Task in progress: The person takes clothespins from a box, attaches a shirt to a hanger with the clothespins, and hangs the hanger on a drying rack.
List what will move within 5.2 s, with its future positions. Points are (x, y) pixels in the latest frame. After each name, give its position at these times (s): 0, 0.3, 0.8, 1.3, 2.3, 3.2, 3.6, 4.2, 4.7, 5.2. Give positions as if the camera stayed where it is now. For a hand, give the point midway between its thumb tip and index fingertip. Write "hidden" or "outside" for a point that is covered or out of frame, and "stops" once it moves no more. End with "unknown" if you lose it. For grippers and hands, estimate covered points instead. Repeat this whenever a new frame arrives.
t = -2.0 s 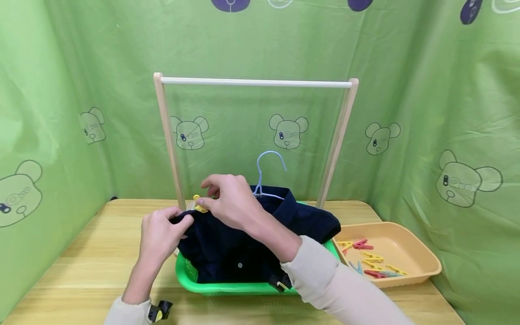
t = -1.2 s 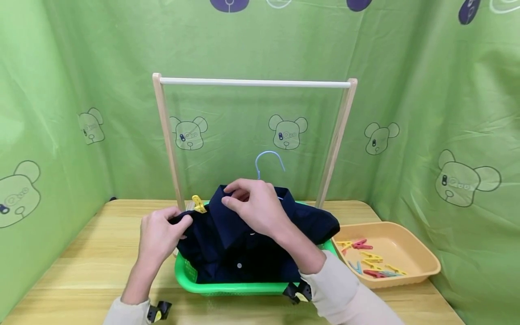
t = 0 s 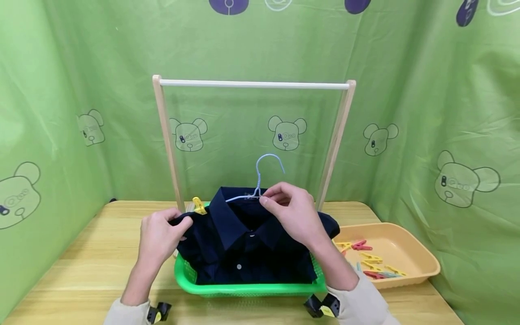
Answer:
right hand: (274, 198) (287, 196) (305, 198) (321, 200) (348, 202) (361, 206) (362, 210) (363, 216) (362, 220) (361, 231)

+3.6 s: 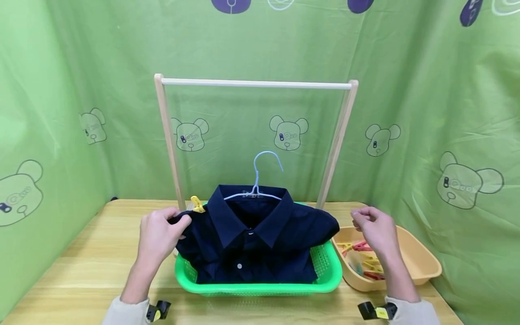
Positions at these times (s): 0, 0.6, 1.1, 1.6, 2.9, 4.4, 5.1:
red clothespin: (362, 246) (362, 246) (362, 246) (362, 246) hidden (347, 250) (348, 247)
right hand: (363, 211) (364, 217) (363, 221) (362, 231) (355, 251) (357, 243) (359, 238)

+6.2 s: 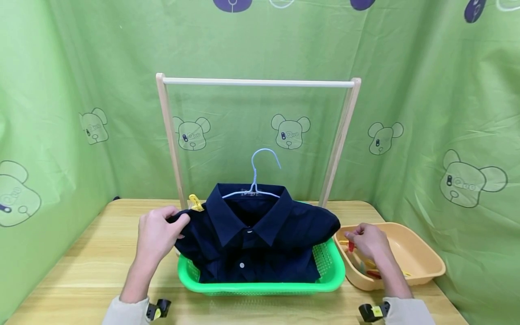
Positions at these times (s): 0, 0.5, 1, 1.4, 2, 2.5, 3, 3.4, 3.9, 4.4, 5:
red clothespin: (351, 245) (351, 245) (351, 244) (352, 243) (353, 239) (353, 236) (354, 232) (353, 231) (352, 227) (351, 224) (349, 222)
right hand: (362, 236) (362, 235) (362, 234) (362, 232) (364, 229) (364, 226) (363, 223) (363, 222) (363, 220) (360, 216) (359, 214)

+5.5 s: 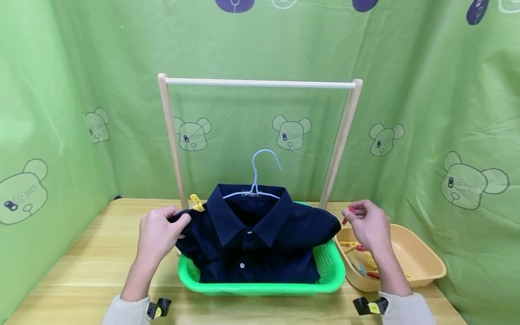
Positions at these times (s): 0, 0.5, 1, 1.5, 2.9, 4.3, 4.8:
red clothespin: (347, 216) (344, 205) (337, 197) (326, 189) (308, 198) (299, 202) (297, 205)
right hand: (358, 207) (356, 197) (348, 189) (337, 183) (321, 188) (313, 191) (310, 194)

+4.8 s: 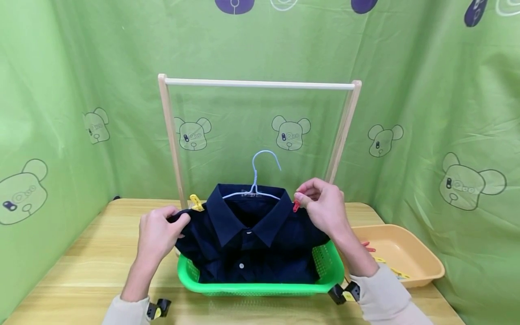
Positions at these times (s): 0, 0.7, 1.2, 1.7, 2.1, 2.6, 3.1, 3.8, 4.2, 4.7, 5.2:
right hand: (309, 194) (308, 196) (306, 195) (305, 193) (305, 192) (305, 191) (306, 193) (311, 192) (320, 192) (332, 196) (338, 199)

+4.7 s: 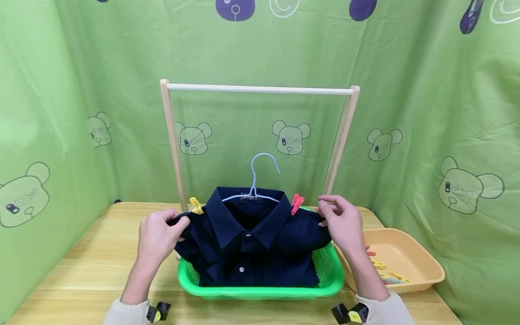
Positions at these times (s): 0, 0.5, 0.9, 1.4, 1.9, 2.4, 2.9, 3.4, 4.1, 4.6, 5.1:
navy shirt on blue hanger with yellow clothespin: (253, 239) (253, 239) (253, 239) (253, 240) (251, 238) (250, 234) (249, 231) (247, 226) (247, 206) (251, 197) (254, 195)
red clothespin: (297, 204) (297, 204) (297, 204) (296, 203) (295, 200) (292, 191) (291, 186) (291, 173) (295, 137) (296, 125) (301, 123)
left hand: (198, 223) (198, 223) (198, 223) (198, 223) (196, 221) (193, 220) (193, 215) (190, 198) (191, 161) (201, 144) (211, 137)
right hand: (331, 199) (338, 202) (339, 204) (344, 205) (344, 207) (344, 211) (344, 216) (344, 219) (350, 216) stops

